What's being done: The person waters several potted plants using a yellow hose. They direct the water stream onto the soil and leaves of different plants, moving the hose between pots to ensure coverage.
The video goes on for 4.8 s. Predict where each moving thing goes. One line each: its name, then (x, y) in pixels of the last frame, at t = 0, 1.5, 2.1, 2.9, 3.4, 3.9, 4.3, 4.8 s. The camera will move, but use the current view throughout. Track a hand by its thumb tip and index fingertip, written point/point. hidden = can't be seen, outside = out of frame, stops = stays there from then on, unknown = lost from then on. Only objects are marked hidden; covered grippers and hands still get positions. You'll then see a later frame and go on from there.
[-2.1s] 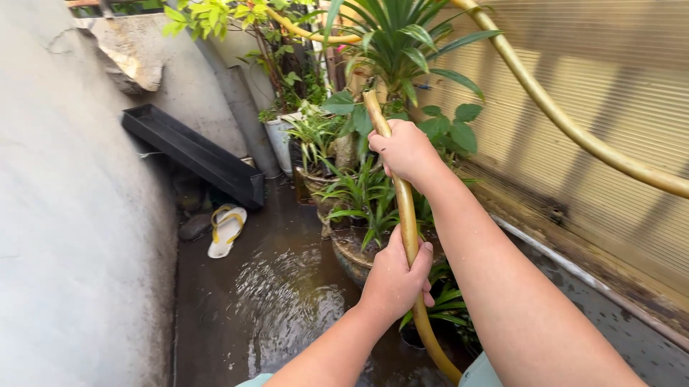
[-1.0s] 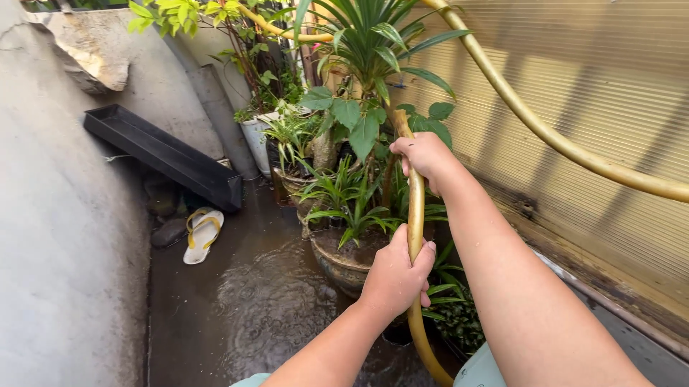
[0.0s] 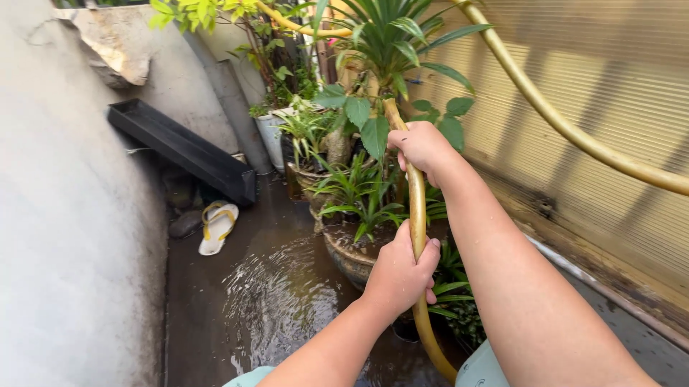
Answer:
yellow garden hose: (417, 206) (446, 209) (440, 209) (389, 211) (418, 207) (450, 211) (442, 211) (395, 211)
left hand: (437, 241)/(431, 245) (463, 245)/(457, 256) (457, 244)/(452, 254) (409, 248)/(405, 257) (435, 243)/(431, 253) (466, 243)/(461, 254) (461, 243)/(456, 254) (413, 245)/(412, 256)
right hand: (391, 144)/(395, 147) (423, 153)/(425, 156) (415, 150)/(416, 156) (355, 144)/(355, 148) (393, 143)/(395, 147) (425, 154)/(427, 157) (416, 152)/(418, 156) (362, 147)/(365, 150)

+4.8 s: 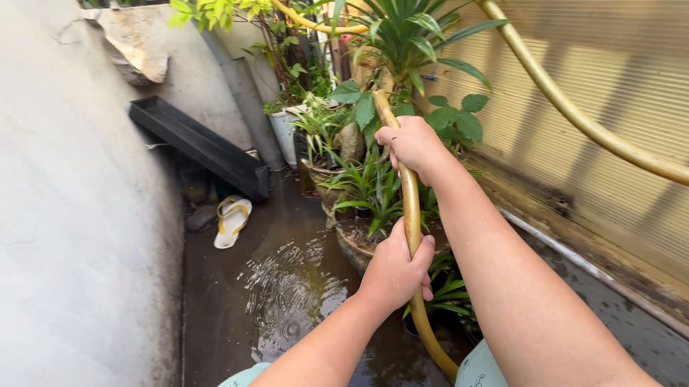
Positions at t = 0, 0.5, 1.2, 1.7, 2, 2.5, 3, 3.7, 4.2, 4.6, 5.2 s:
yellow garden hose: (411, 204) (394, 207) (456, 207) (464, 210) (440, 206) (387, 207) (392, 217) (461, 228) (464, 235) (438, 232) (399, 221)
left hand: (430, 238)/(428, 248) (415, 245)/(411, 255) (476, 241)/(471, 250) (486, 241)/(480, 250) (462, 239)/(457, 247) (408, 240)/(406, 250) (412, 250)/(407, 259) (488, 266)/(479, 271) (491, 268)/(485, 272) (468, 264)/(457, 269) (418, 254)/(413, 259)
right hand: (379, 141)/(381, 145) (360, 144)/(363, 148) (429, 148)/(431, 150) (436, 153)/(438, 155) (411, 146)/(413, 150) (356, 142)/(359, 147) (365, 165)/(369, 169) (427, 186)/(431, 195) (435, 192)/(437, 195) (395, 187)/(399, 168) (378, 169)/(392, 165)

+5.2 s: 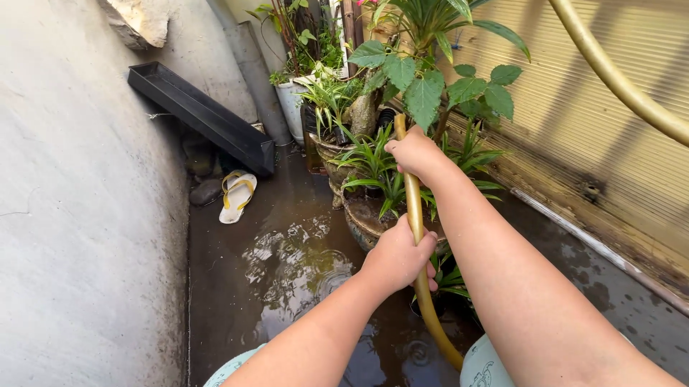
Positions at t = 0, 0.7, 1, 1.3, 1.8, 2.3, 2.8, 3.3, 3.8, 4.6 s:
yellow garden hose: (413, 202) (385, 177) (386, 180) (394, 185) (419, 208) (399, 203) stops
left hand: (435, 238)/(428, 243) (400, 183)/(396, 192) (401, 187)/(403, 195) (416, 203)/(412, 204) (442, 268)/(434, 255) (413, 220)/(411, 218) (415, 228)/(403, 226) (417, 230)/(404, 231) (415, 231)/(399, 226) (412, 233)/(401, 232)
right hand: (392, 145)/(407, 141) (352, 123)/(358, 114) (352, 133)/(354, 129) (354, 131)/(360, 134) (376, 135)/(384, 129) (355, 146)/(356, 127) (365, 145)/(368, 132) (376, 142)/(380, 129) (369, 139)/(371, 124) (367, 138)/(367, 121)

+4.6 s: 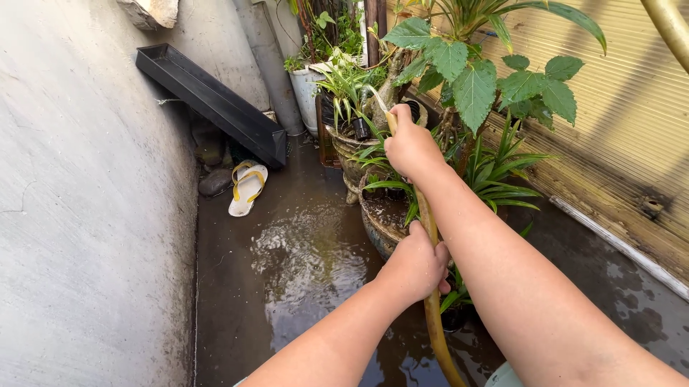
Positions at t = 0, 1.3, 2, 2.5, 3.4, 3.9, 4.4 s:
right hand: (393, 138)/(393, 118) (382, 145)/(382, 126) (385, 143)/(386, 122) (387, 141)/(388, 119) (399, 144)/(403, 126) (401, 139)/(405, 121) (405, 150)/(409, 134)

